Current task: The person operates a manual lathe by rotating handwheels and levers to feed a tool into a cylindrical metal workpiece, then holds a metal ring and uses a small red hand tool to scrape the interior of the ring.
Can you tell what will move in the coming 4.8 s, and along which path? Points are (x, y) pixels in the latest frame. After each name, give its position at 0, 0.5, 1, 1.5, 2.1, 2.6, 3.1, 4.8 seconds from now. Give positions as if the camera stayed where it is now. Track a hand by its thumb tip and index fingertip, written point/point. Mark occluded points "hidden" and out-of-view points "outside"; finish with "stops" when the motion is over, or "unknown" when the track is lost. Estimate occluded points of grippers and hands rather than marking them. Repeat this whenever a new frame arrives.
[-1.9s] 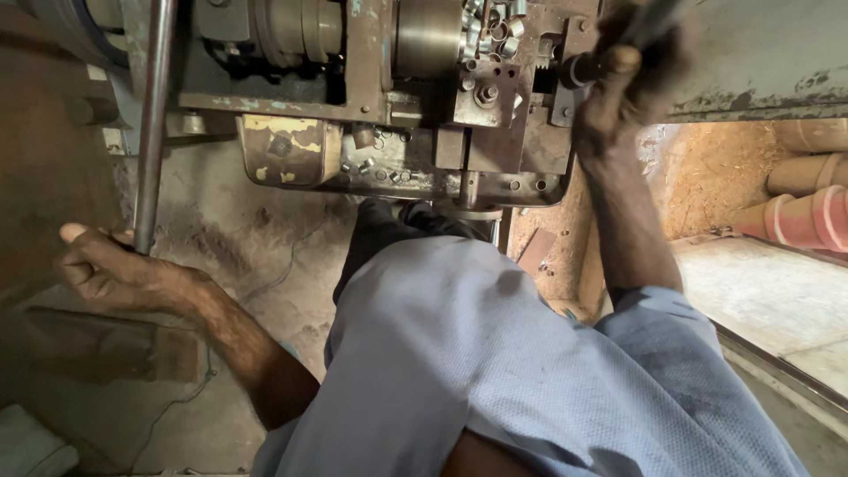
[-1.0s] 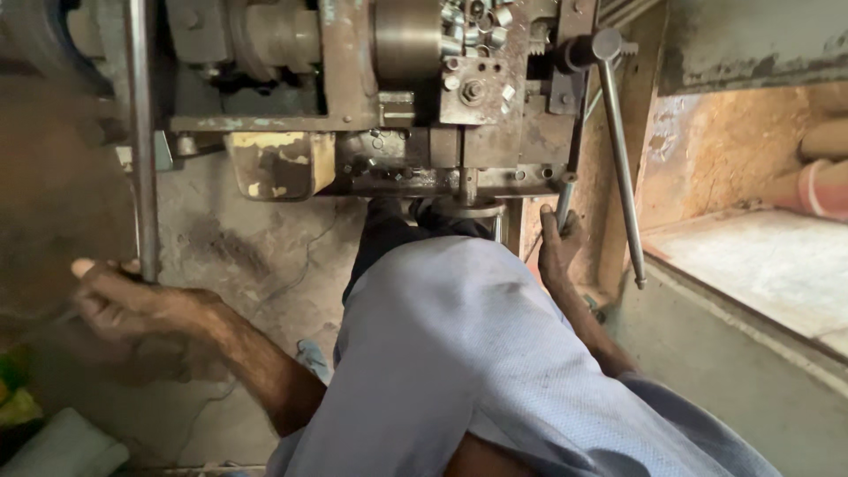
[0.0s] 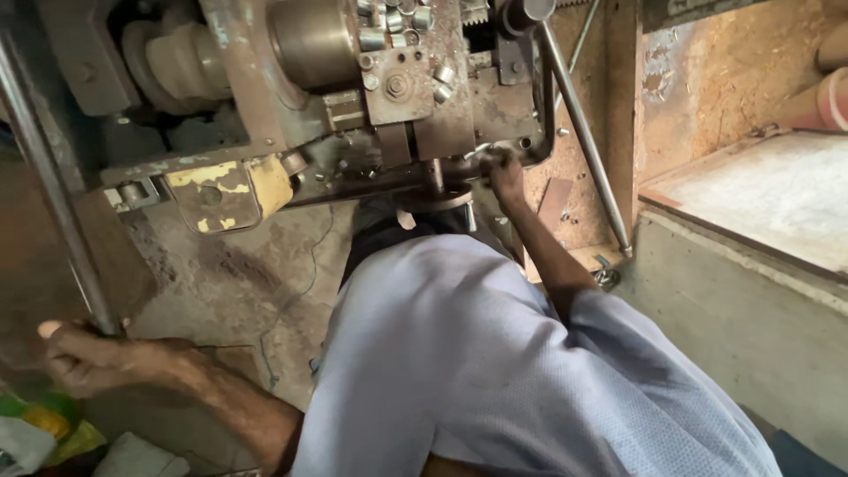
long steel lever with knob: (48, 186) (62, 188) (64, 195) (62, 198) (74, 197) (74, 198) (64, 201) (73, 177)
bunch of small metal rings: (395, 21) (395, 21) (394, 15) outside (371, 12) (377, 10) (376, 13) hidden
right hand: (487, 158)/(494, 149) (453, 125)/(472, 77) (443, 41)/outside outside (414, 17)/outside (394, 35)/outside (417, 4)/outside outside

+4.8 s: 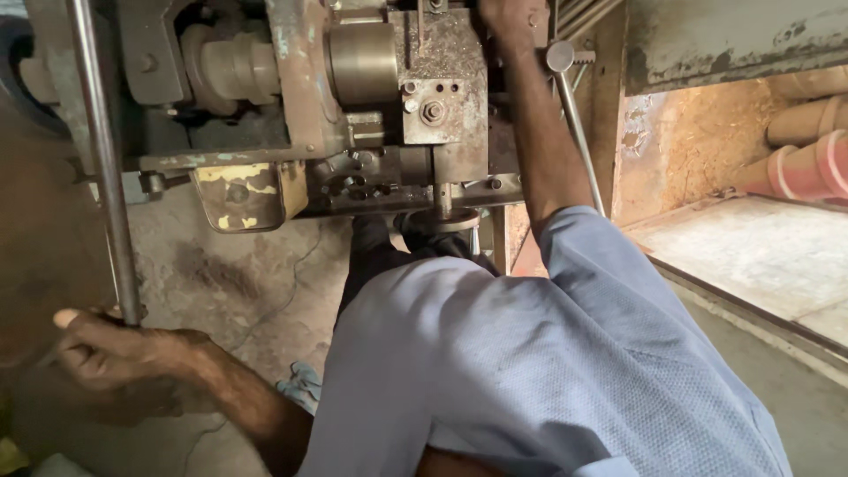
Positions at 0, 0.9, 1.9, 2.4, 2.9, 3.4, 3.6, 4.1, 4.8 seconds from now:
long steel lever with knob: (105, 159) (97, 157) (78, 108) hidden hidden hidden (301, 193) stops
steel carriage lever with round hub: (583, 152) (583, 152) (590, 157) (560, 155) (579, 181) (595, 203) (601, 211) (621, 173) (628, 169)
left hand: (68, 318)/(113, 335) (63, 323)/(108, 333) (92, 254)/(84, 259) (702, 176)/(730, 157) outside outside outside (288, 315)/(260, 310) outside
right hand: outside (470, 62)/(491, 38) (546, 112)/(560, 146) (512, 106)/(529, 130) (618, 259)/(612, 265) (625, 206)/(629, 221) (618, 167)/(626, 184) (593, 128)/(614, 143) (592, 117)/(626, 128)

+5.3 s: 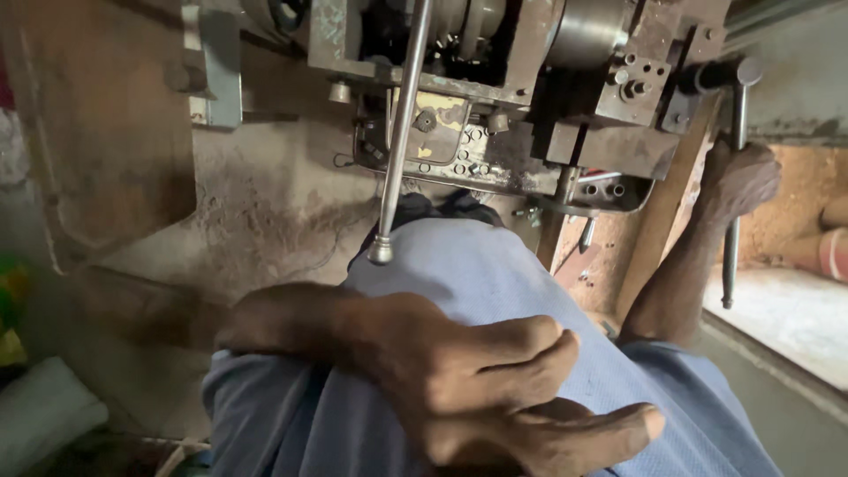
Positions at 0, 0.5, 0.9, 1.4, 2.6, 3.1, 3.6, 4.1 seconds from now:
long steel lever with knob: (407, 106) (407, 106) (407, 106) (407, 106) (388, 37) (272, 25) outside outside
steel carriage lever with round hub: (735, 186) (743, 200) (741, 206) (736, 200) (702, 189) stops
lathe handwheel: (559, 208) (559, 208) (559, 208) (559, 208) (546, 208) (538, 209) (540, 210) (543, 204)
left hand: (581, 412)/(592, 406) (230, 159)/(220, 147) (245, 192)/(249, 182) (273, 225)/(272, 203) (336, 207)/(278, 181) (111, 188)/(158, 176) (47, 164)/(97, 148) (32, 142)/(93, 137)
right hand: (725, 130)/(748, 150) (737, 152)/(748, 170) (733, 156)/(754, 164) (724, 149)/(748, 154) (531, 216)/(541, 193) (485, 205)/(488, 193) (479, 205)/(483, 196) (504, 217)/(503, 210)

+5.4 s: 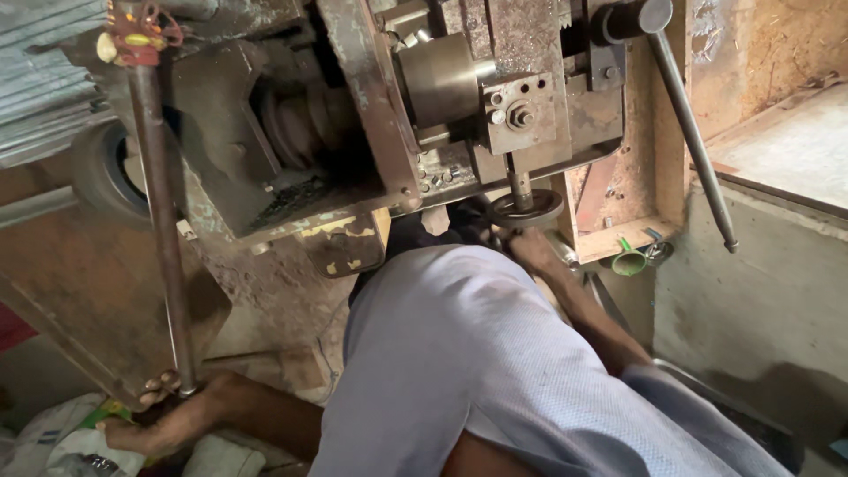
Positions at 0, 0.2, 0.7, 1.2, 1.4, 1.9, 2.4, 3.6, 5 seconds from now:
left hand: (100, 428)/(134, 403) (100, 432)/(135, 404) (101, 429)/(134, 405) (102, 432)/(130, 403) (97, 429)/(124, 405) (117, 422)/(121, 403) (108, 427)/(124, 396) (95, 436)/(130, 405) (106, 437)/(135, 404)
right hand: (503, 229)/(500, 227) (513, 230)/(504, 237) (568, 206)/(540, 205) (578, 199)/(546, 230) (573, 197)/(545, 227) (520, 215)/(514, 228) (508, 228)/(504, 226) (550, 211)/(530, 216) (506, 232)/(502, 229)

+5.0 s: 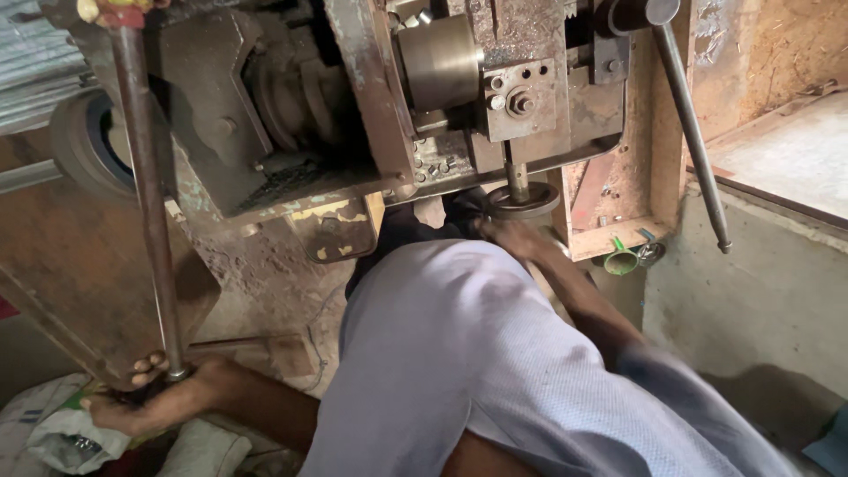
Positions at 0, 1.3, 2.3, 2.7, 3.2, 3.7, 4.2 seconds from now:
left hand: (89, 414)/(120, 381) (85, 419)/(118, 383) (81, 415)/(115, 386) (106, 413)/(135, 380) (82, 418)/(115, 385) (79, 417)/(113, 385) (85, 425)/(110, 384)
right hand: (503, 221)/(499, 218) (575, 191)/(542, 213) (536, 217)/(526, 217) (513, 208)/(518, 202) (499, 218)/(500, 209) (568, 193)/(539, 220) (572, 189)/(541, 204)

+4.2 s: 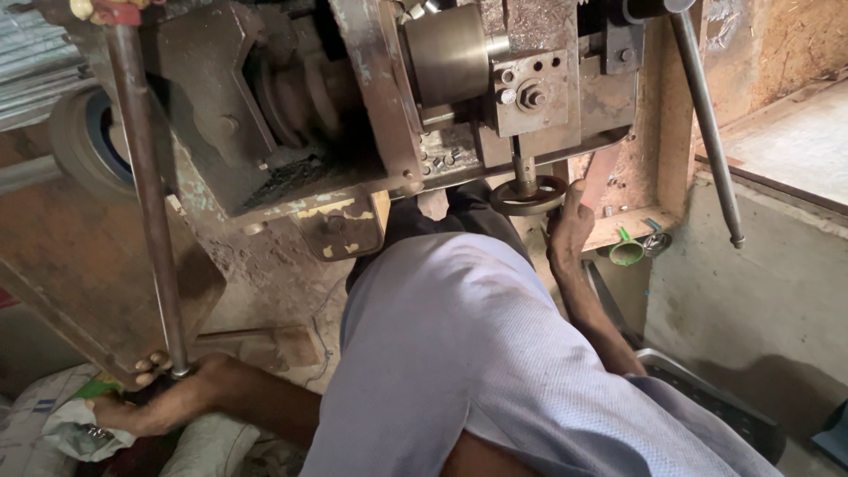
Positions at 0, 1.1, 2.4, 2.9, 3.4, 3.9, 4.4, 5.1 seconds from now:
left hand: (96, 420)/(119, 380) (104, 416)/(114, 377) (88, 412)/(120, 380) (131, 388)/(109, 390) (120, 420)/(132, 384) (161, 378)/(93, 404) (126, 409)/(101, 390) (166, 397)/(100, 399)
right hand: (581, 185)/(549, 200) (503, 221)/(506, 225) (585, 176)/(555, 213) (536, 199)/(536, 186) (522, 202)/(521, 193) (509, 214)/(509, 209) (577, 187)/(543, 193) (507, 205)/(507, 201)

